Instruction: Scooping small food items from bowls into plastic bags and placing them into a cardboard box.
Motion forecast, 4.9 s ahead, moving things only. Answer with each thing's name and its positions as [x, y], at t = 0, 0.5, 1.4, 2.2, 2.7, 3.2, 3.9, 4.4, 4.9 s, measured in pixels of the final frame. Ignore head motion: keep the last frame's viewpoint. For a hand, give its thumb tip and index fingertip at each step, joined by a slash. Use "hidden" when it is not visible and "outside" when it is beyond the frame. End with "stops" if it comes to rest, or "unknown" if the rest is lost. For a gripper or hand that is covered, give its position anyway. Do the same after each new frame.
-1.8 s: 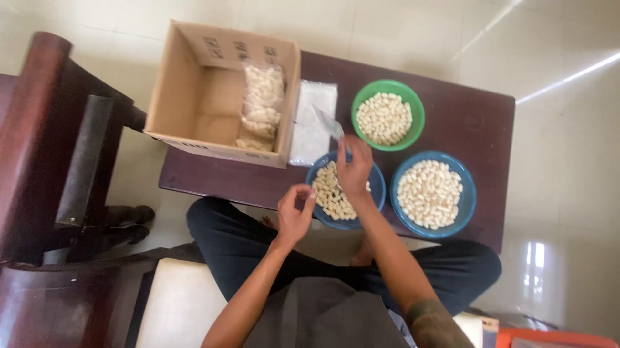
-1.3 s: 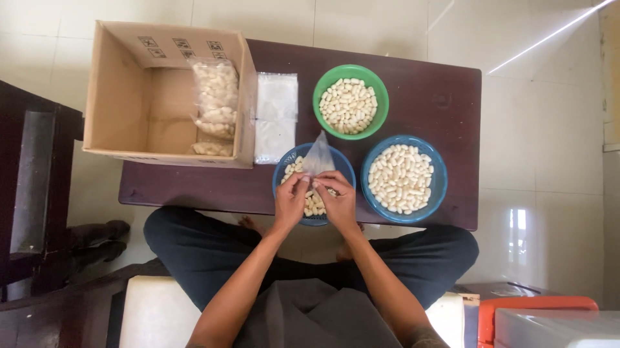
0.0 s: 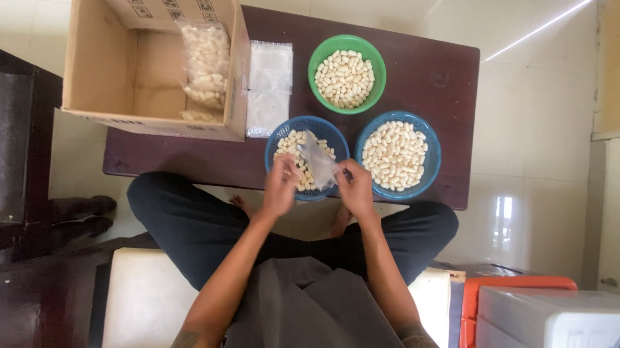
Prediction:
small clear plastic bag: [318, 161] [299, 175] [272, 160] [261, 159] [265, 163] [271, 158] [284, 160] [282, 161] [259, 154]
metal spoon: hidden [310, 157] [315, 163] [312, 162] [316, 167] [327, 160] [305, 176] [306, 182] [333, 151]
left hand: [297, 172]/[294, 158] [279, 170]/[279, 177] [258, 158]/[260, 162] [251, 154]/[259, 159] [253, 154]/[258, 161] [254, 155]/[256, 166] [268, 157]/[268, 161] [262, 157]/[264, 162] [244, 151]/[251, 155]
right hand: [336, 168]/[333, 170] [318, 184]/[320, 183] [330, 175]/[324, 168] [323, 172]/[320, 168] [329, 174]/[328, 173] [343, 167]/[340, 166] [323, 179]/[319, 181] [329, 185]/[328, 187] [350, 161]/[347, 158]

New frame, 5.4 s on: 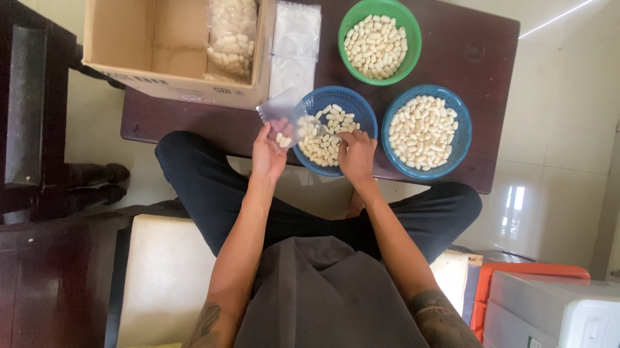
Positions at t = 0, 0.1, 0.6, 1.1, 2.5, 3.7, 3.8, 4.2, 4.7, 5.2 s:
small clear plastic bag: [285, 124] [285, 123] [299, 124] [310, 129] [297, 125] [318, 135] [318, 134] [294, 124] [301, 126] [302, 125]
metal spoon: [329, 134] [331, 134] [363, 126] [337, 135] [337, 144] [337, 125] [335, 129] [361, 130] [337, 151] [357, 136]
left hand: [269, 119]/[277, 122] [269, 119]/[275, 124] [280, 121]/[282, 128] [293, 127]/[295, 124] [277, 118]/[285, 124] [300, 130]/[304, 128] [300, 127]/[305, 126] [276, 117]/[284, 118] [272, 117]/[292, 118] [279, 119]/[294, 117]
right hand: [344, 141]/[337, 139] [348, 141]/[339, 139] [385, 136]/[375, 132] [358, 142]/[348, 138] [349, 146]/[347, 145] [359, 135]/[352, 132] [356, 138]/[349, 135] [376, 140]/[370, 136] [351, 154]/[345, 151] [375, 145]/[368, 141]

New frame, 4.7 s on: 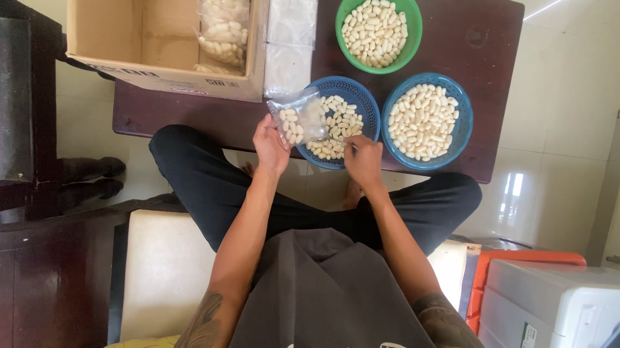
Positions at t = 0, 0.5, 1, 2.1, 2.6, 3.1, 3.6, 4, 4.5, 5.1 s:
small clear plastic bag: [297, 117] [299, 116] [317, 129] [315, 127] [291, 116] [300, 120] [300, 121] [308, 122] [309, 122] [289, 116]
metal spoon: [335, 141] [355, 126] [338, 118] [344, 121] [345, 134] [341, 141] [368, 123] [355, 127] [351, 117] [362, 123]
left hand: [267, 108]/[288, 108] [275, 109]/[291, 107] [300, 120]/[308, 116] [299, 117]/[306, 115] [273, 107]/[286, 104] [275, 109]/[293, 106] [283, 114]/[296, 109] [290, 118]/[296, 109] [304, 130]/[300, 113] [282, 108]/[282, 109]
right hand: [349, 144]/[344, 142] [373, 135]/[367, 132] [359, 127]/[351, 122] [361, 129]/[354, 128] [365, 140]/[361, 140] [356, 148]/[354, 146] [390, 134]/[387, 131] [374, 135]/[370, 132] [372, 130]/[367, 127] [380, 131]/[377, 130]

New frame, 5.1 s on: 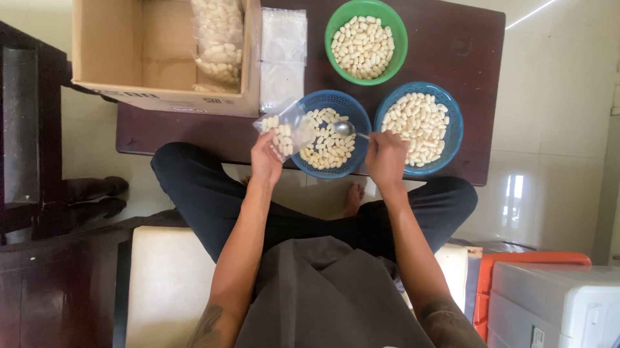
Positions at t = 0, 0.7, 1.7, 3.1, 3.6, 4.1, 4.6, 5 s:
small clear plastic bag: [284, 130] [293, 131] [310, 138] [286, 132] stops
metal spoon: [356, 132] [336, 146] [340, 124] [334, 152] [329, 152] [345, 144] [354, 133] [348, 122]
left hand: [277, 122]/[277, 123] [266, 123]/[285, 118] [290, 133]/[299, 123] [267, 126]/[281, 120] [271, 127]/[284, 121] [273, 124]/[287, 120] [274, 124]/[287, 122] [276, 125]/[279, 120]
right hand: [373, 140]/[370, 138] [351, 147]/[347, 145] [362, 132]/[355, 130] [353, 155]/[349, 154] [345, 158]/[342, 156] [362, 148]/[357, 145] [375, 142]/[370, 137] [368, 136]/[362, 134]

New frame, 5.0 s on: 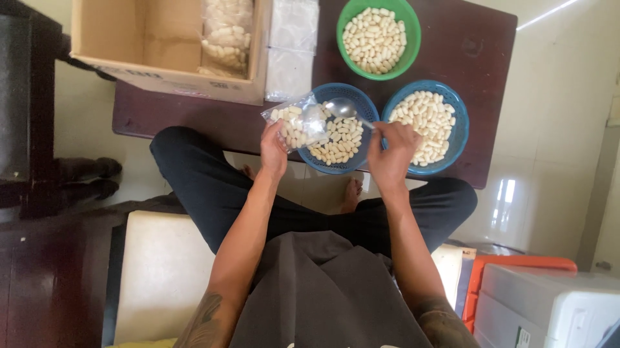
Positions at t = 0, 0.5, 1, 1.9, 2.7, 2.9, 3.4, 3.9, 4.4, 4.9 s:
metal spoon: [356, 116] [333, 142] [354, 129] [352, 133] [344, 140] [360, 121] [358, 116] [334, 146] [335, 144] [333, 149]
left hand: [281, 114]/[284, 109] [274, 114]/[285, 110] [276, 114]/[288, 111] [269, 111]/[281, 106] [273, 112]/[286, 108] [278, 115]/[291, 114] [271, 110]/[290, 105] [265, 115]/[283, 107] [259, 114]/[279, 103] [258, 114]/[278, 103]
right hand: [376, 132]/[370, 129] [347, 145]/[341, 144] [368, 137]/[369, 137] [367, 139]/[366, 138] [361, 145]/[360, 144] [376, 129]/[376, 129] [374, 127]/[372, 128] [344, 147]/[344, 149] [349, 148]/[348, 149] [347, 150]/[349, 152]

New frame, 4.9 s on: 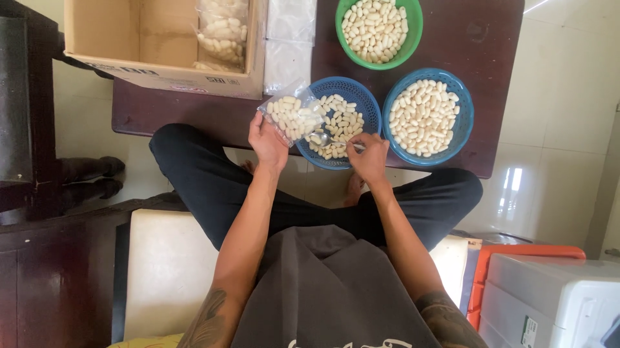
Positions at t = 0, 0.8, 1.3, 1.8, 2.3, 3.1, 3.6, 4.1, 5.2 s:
small clear plastic bag: [293, 115] [297, 114] [304, 117] [293, 114] [293, 114] [309, 121] [297, 116] stops
metal spoon: [334, 142] [335, 140] [368, 110] [360, 119] [341, 134] [351, 106] [348, 125] [339, 136] [372, 112]
left hand: [257, 108]/[277, 96] [263, 110]/[282, 98] [287, 111]/[291, 103] [270, 107]/[281, 99] [268, 107]/[285, 98] [286, 109]/[295, 103] [275, 107]/[288, 102] stops
right hand: [349, 143]/[351, 144] [347, 142]/[350, 143] [384, 119]/[388, 119] [375, 127]/[374, 121] [355, 135]/[353, 136] [368, 114]/[367, 112] [369, 128]/[367, 130] [355, 136]/[355, 138] [390, 119]/[389, 119]

